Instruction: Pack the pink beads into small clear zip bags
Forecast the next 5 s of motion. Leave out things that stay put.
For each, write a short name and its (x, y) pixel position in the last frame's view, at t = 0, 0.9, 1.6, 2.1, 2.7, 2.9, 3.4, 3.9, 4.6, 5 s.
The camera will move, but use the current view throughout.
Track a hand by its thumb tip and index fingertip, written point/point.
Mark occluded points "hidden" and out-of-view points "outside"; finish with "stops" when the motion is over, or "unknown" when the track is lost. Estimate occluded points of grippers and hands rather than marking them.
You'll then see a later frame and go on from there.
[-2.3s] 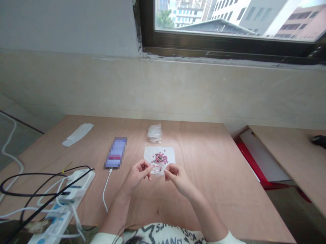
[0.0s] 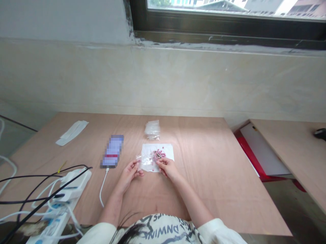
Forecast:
small clear zip bag: (147, 161) (147, 162) (149, 161) (149, 160) (157, 166) (160, 169) (160, 167) (160, 174) (163, 171) (161, 167)
left hand: (140, 164)/(140, 161) (144, 158)/(143, 161) (146, 157)/(143, 160) (146, 157)/(143, 158) (149, 160)/(150, 156) (155, 159)/(156, 161) (154, 159)/(155, 161) (158, 163)/(158, 167) (157, 163)/(158, 167) (156, 160)/(154, 165)
right hand: (156, 161)/(157, 164) (156, 161)/(157, 164) (157, 161)/(158, 164) (158, 160)/(159, 164) (167, 157)/(165, 158) (168, 159)/(164, 157) (167, 157)/(168, 160) (163, 162)/(163, 163) (166, 160)/(169, 165) (167, 157)/(168, 163)

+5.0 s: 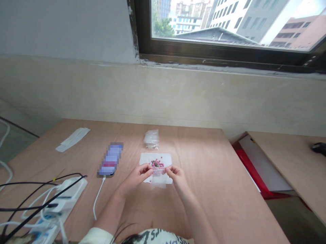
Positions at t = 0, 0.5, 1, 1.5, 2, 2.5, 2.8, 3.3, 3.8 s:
small clear zip bag: (159, 177) (156, 166) (150, 137) stops
left hand: (154, 170)/(152, 175) (142, 165)/(145, 167) (132, 171)/(135, 174) (134, 188)/(134, 195) (131, 183)/(132, 186) (134, 182)/(134, 186) stops
right hand: (165, 167)/(166, 173) (158, 165)/(160, 170) (155, 133)/(158, 131) (190, 182)/(189, 190) stops

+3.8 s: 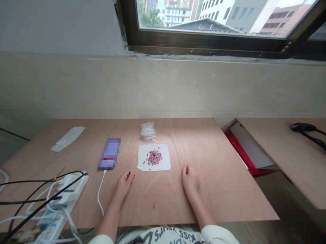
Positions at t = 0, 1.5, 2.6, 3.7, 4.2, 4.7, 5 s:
small clear zip bag: (148, 130) (148, 130) (151, 132) (145, 172) (146, 175) (145, 162) (145, 163)
left hand: (134, 171)/(135, 176) (134, 169)/(134, 175) (134, 159)/(136, 160) (143, 171)/(140, 175) (141, 176)/(149, 164) (146, 170)/(145, 155) (147, 169)/(145, 159)
right hand: (186, 167)/(185, 172) (183, 162)/(182, 169) (159, 133)/(157, 132) (149, 172)/(152, 178) (152, 175)/(154, 179) (162, 158)/(163, 158) (163, 158)/(161, 158)

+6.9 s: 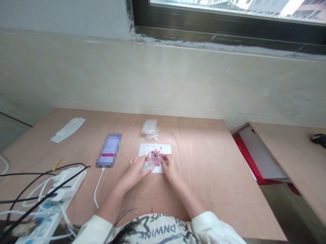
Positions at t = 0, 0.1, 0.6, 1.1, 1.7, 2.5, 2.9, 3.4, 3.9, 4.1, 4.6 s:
small clear zip bag: (149, 164) (148, 164) (149, 166) (147, 165) (147, 165) (147, 167) (147, 167) (150, 167) (147, 168) (147, 167) (154, 170)
right hand: (162, 160)/(160, 159) (162, 160)/(160, 159) (161, 164)/(160, 162) (162, 165)/(159, 165) (160, 165)/(158, 165) (158, 167)/(156, 164) (160, 168)/(157, 169) (157, 165)/(155, 164) (165, 165)/(163, 162) (164, 165)/(163, 163) (160, 164)/(158, 165)

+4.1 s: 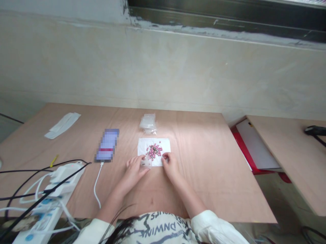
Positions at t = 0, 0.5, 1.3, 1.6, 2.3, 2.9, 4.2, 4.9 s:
small clear zip bag: (146, 161) (153, 163) (157, 161) (155, 171) (156, 167) (158, 167) (193, 154) (194, 156)
left hand: (147, 169)/(146, 158) (150, 159)/(149, 155) (151, 160)/(151, 164) (152, 165)/(152, 168) (152, 164)/(150, 168) (155, 166)/(156, 168) (140, 161)/(141, 162) (138, 159)/(139, 162)
right hand: (164, 159)/(163, 157) (159, 158)/(158, 159) (164, 157)/(165, 161) (159, 165)/(160, 166) (161, 164)/(161, 165) (160, 163)/(163, 167) (197, 152)/(203, 150) (148, 128)/(147, 123)

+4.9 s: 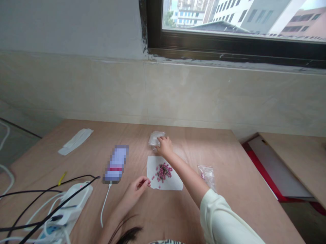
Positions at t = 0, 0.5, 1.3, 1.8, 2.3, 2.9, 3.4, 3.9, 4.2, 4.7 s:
small clear zip bag: (157, 138) (166, 139) (169, 197) (167, 195) (165, 198) (165, 189) (162, 192) (155, 177) stops
left hand: (150, 181)/(150, 185) (151, 184)/(152, 188) (162, 194)/(160, 194) (168, 192)/(167, 193) (159, 194)/(162, 193) (159, 190)/(169, 184) (168, 207)/(170, 182) (159, 184)/(157, 169) (160, 180)/(158, 166) (159, 182)/(155, 169)
right hand: (157, 145)/(157, 140) (172, 140)/(167, 138) (179, 188)/(181, 188) (166, 188)/(166, 194) (169, 194)/(171, 199) (166, 191)/(166, 196) (166, 186)/(169, 194) (172, 162)/(168, 161) (172, 161)/(170, 162) (175, 170)/(172, 167)

